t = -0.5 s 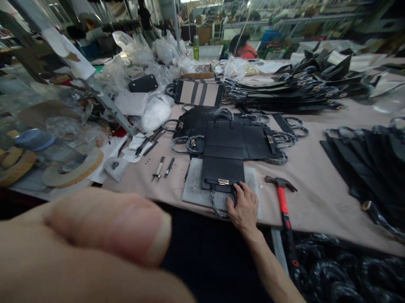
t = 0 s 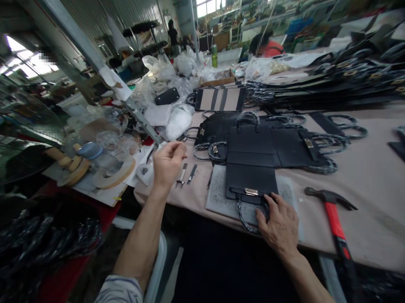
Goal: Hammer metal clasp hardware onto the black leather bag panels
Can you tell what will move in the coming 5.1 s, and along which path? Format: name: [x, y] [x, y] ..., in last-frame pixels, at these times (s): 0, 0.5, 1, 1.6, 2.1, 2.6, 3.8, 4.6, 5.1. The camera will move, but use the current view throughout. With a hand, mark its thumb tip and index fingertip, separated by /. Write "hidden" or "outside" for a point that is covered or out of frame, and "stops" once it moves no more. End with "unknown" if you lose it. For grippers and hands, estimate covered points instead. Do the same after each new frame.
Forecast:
red and black claw hammer: [337, 230] [337, 230] [337, 230] [337, 230] [337, 230] [337, 230] [337, 230] [337, 230] [341, 241]
metal punch with crossbar and prongs: [182, 175] hidden hidden [186, 174] [216, 170] [223, 177] [226, 182] [236, 179] [236, 178]
right hand: [260, 208]/[265, 195] [261, 209]/[265, 195] [261, 209]/[265, 195] [261, 209]/[265, 195] [260, 208]/[265, 195] [260, 208]/[266, 194] [261, 207]/[266, 193] [296, 212]/[304, 201] [323, 227]/[331, 232]

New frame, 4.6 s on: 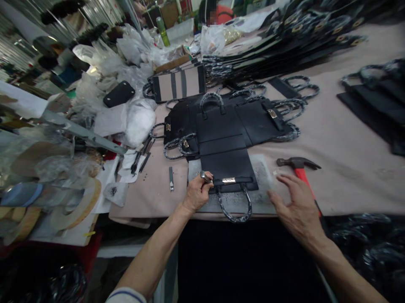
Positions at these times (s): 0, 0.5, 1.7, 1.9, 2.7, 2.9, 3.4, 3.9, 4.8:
red and black claw hammer: [306, 189] [312, 207] [296, 184] [300, 186] [314, 192] stops
metal punch with crossbar and prongs: [206, 178] [209, 174] [211, 177] [210, 177] [211, 184] [192, 175] [226, 168] [234, 174] [240, 177]
left hand: [210, 184]/[213, 180] [211, 185]/[214, 182] [210, 184]/[213, 182] [210, 184]/[214, 181] [212, 187]/[216, 184] [206, 178]/[204, 175] [238, 172]/[237, 168] [245, 178]/[244, 174] [248, 179]/[250, 177]
right hand: [270, 192]/[275, 178] [296, 199]/[302, 201] [288, 183]/[295, 194] unknown

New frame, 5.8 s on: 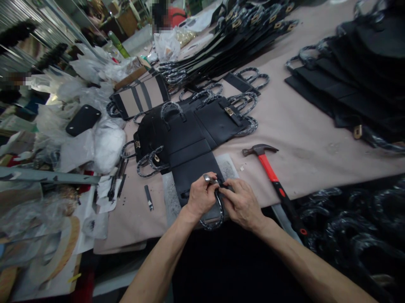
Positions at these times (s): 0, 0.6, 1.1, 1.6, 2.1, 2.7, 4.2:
red and black claw hammer: [275, 181] [274, 181] [299, 181] [286, 187] [274, 191] [270, 184] [270, 184]
metal punch with crossbar and prongs: [211, 180] [214, 176] [217, 174] [217, 176] [218, 178] [219, 176] [141, 204]
left hand: [214, 184]/[217, 180] [215, 186]/[217, 182] [216, 185]/[219, 185] [216, 186]/[218, 184] [217, 186]/[219, 185] [220, 186]/[219, 186] [195, 198]/[191, 193]
right hand: [226, 197]/[218, 191] [270, 184]/[275, 177] [275, 175]/[278, 184] unknown

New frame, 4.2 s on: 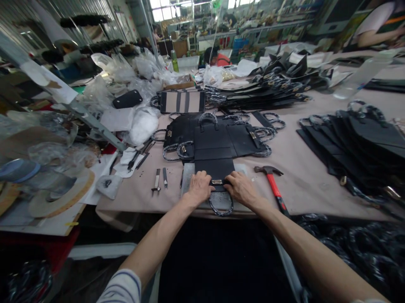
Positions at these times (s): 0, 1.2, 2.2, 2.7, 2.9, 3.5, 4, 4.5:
flat steel punch: [165, 178] [165, 178] [165, 177] [176, 181] [181, 184] [191, 178] [206, 180] [207, 179]
left hand: [213, 186]/[210, 182] [199, 190]/[208, 189] [172, 180]/[168, 181] [178, 183]/[178, 181] [185, 187]/[183, 184] [196, 181]/[193, 177] [210, 182]/[212, 180] [210, 181]/[212, 179]
right hand: [225, 184]/[226, 183] [237, 188]/[228, 188] [229, 191]/[225, 185] stops

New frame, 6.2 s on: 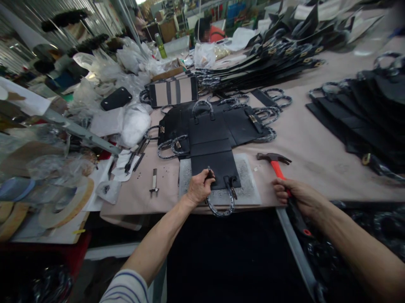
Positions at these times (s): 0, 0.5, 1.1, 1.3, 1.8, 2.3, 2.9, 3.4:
red and black claw hammer: [286, 189] [254, 177] [280, 174] [289, 186] [285, 190] stops
right hand: [274, 179]/[276, 183] [249, 178]/[260, 185] [270, 176]/[280, 187] [283, 184]/[285, 195] [228, 180]/[226, 177] stops

